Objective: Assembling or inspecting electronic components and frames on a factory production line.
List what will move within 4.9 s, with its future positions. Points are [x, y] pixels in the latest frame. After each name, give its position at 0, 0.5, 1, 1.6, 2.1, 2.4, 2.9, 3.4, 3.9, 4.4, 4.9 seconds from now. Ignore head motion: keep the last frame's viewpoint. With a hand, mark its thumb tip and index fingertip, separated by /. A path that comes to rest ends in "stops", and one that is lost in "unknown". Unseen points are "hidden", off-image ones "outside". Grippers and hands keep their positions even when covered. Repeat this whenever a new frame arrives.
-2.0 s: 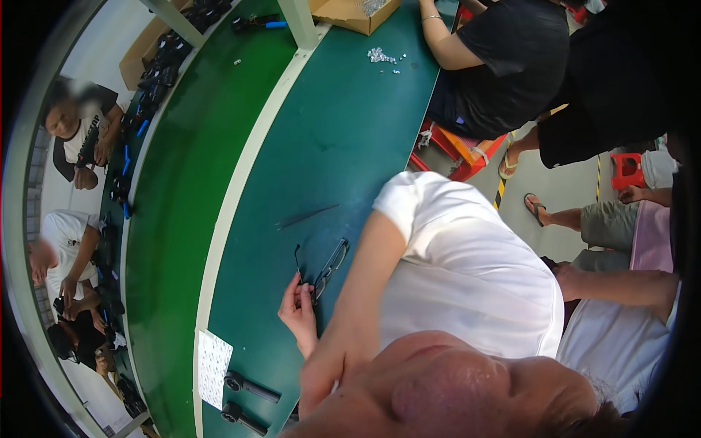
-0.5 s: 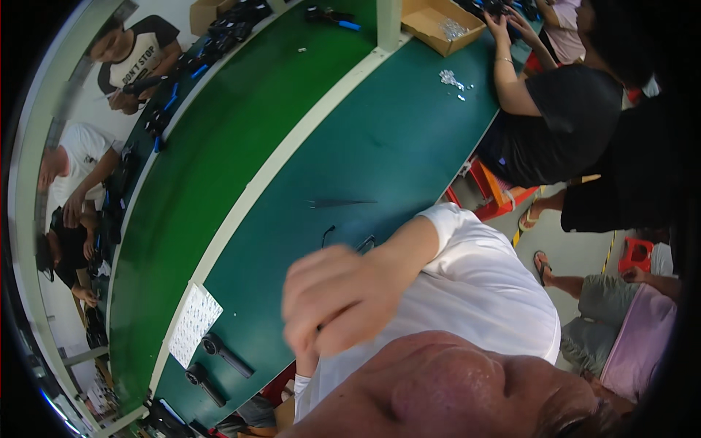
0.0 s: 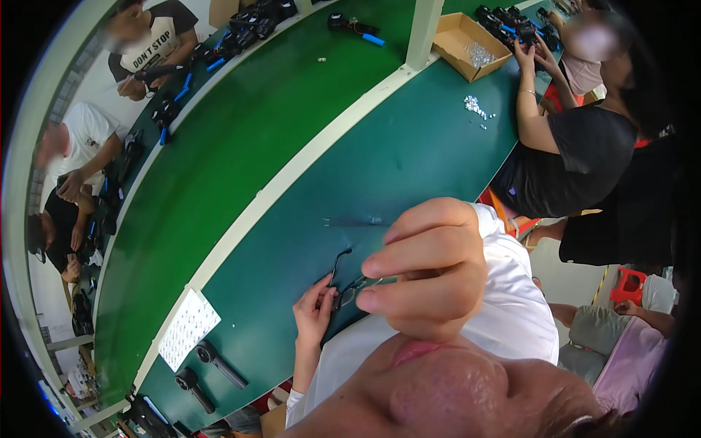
black fan assembly with blue battery: [354, 27] [354, 27] [354, 27] [354, 27] [354, 27] [354, 27] [332, 42] [325, 42] [319, 49] [296, 59] [296, 59]
small silver part: [321, 59] [321, 59] [321, 59] [321, 59] [300, 74] hidden hidden hidden hidden hidden hidden
dark-framed eyeglasses: [353, 290] [364, 286] [365, 287] [366, 289] [366, 291] [365, 292] [364, 291] [364, 290] [366, 288] stops
right hand: [384, 279]/[384, 299] [325, 108]/[324, 101] [345, 101]/[346, 100] [378, 33]/[378, 33] [307, 73]/[310, 67] [309, 63]/[309, 61] [344, 49]/[356, 41] [335, 53]/[345, 41] [335, 53]/[349, 45] [309, 67]/[300, 62] [280, 84]/[276, 83]

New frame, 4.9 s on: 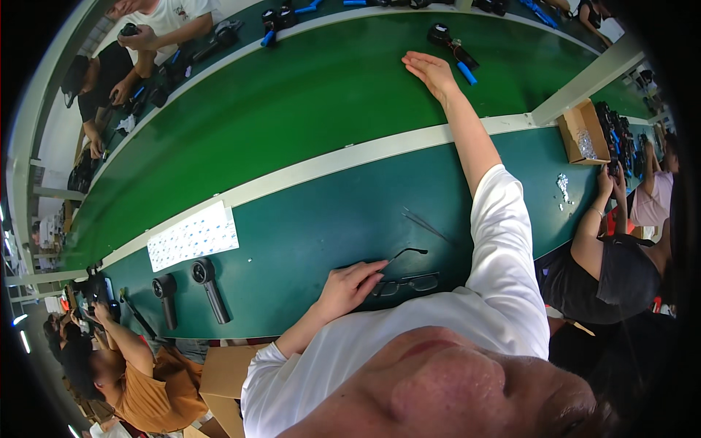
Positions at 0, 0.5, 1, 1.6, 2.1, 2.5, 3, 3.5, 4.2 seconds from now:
black fan assembly with blue battery: [453, 48] [453, 48] [453, 48] [453, 48] [425, 46] [424, 50] [419, 50] [408, 53] [399, 52]
right hand: [413, 58]/[407, 54] [387, 47]/[386, 43] [348, 19]/[351, 11] [356, 37]/[358, 22] [425, 36]/[425, 30] [440, 66]/[449, 58] [432, 66]/[436, 60] [421, 67]/[427, 62] [410, 67]/[417, 63]

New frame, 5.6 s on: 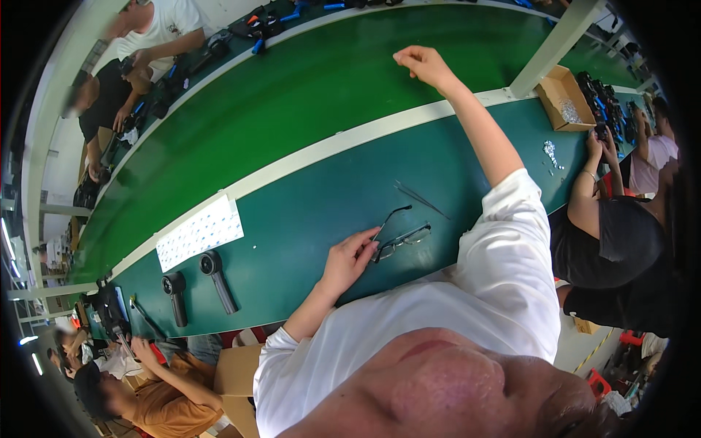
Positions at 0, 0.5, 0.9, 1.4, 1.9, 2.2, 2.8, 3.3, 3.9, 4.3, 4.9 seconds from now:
black tweezers: [421, 199] [421, 199] [421, 199] [419, 195] [415, 196] [411, 195] [413, 194] [415, 193] [419, 191] [419, 186] [421, 185]
right hand: [393, 56]/[396, 60] [435, 231]/[432, 227] [448, 249]/[445, 245] [438, 195]/[438, 188] [426, 196]/[427, 196] [425, 197]/[427, 196] unknown

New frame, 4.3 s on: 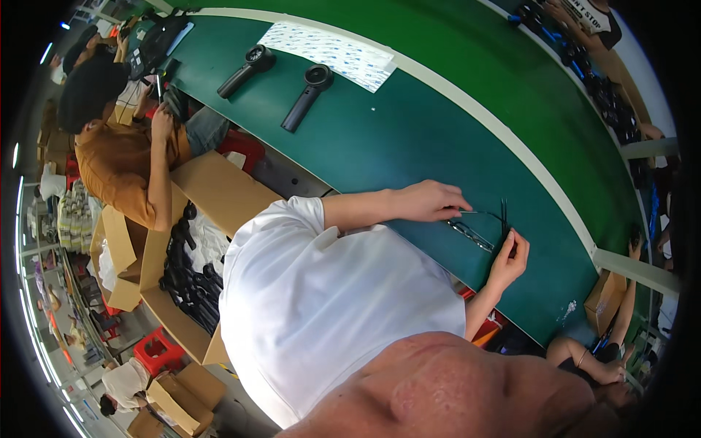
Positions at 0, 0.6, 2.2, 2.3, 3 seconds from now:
left hand: [456, 217]/[466, 212] [457, 220]/[467, 215] [440, 212]/[453, 209] stops

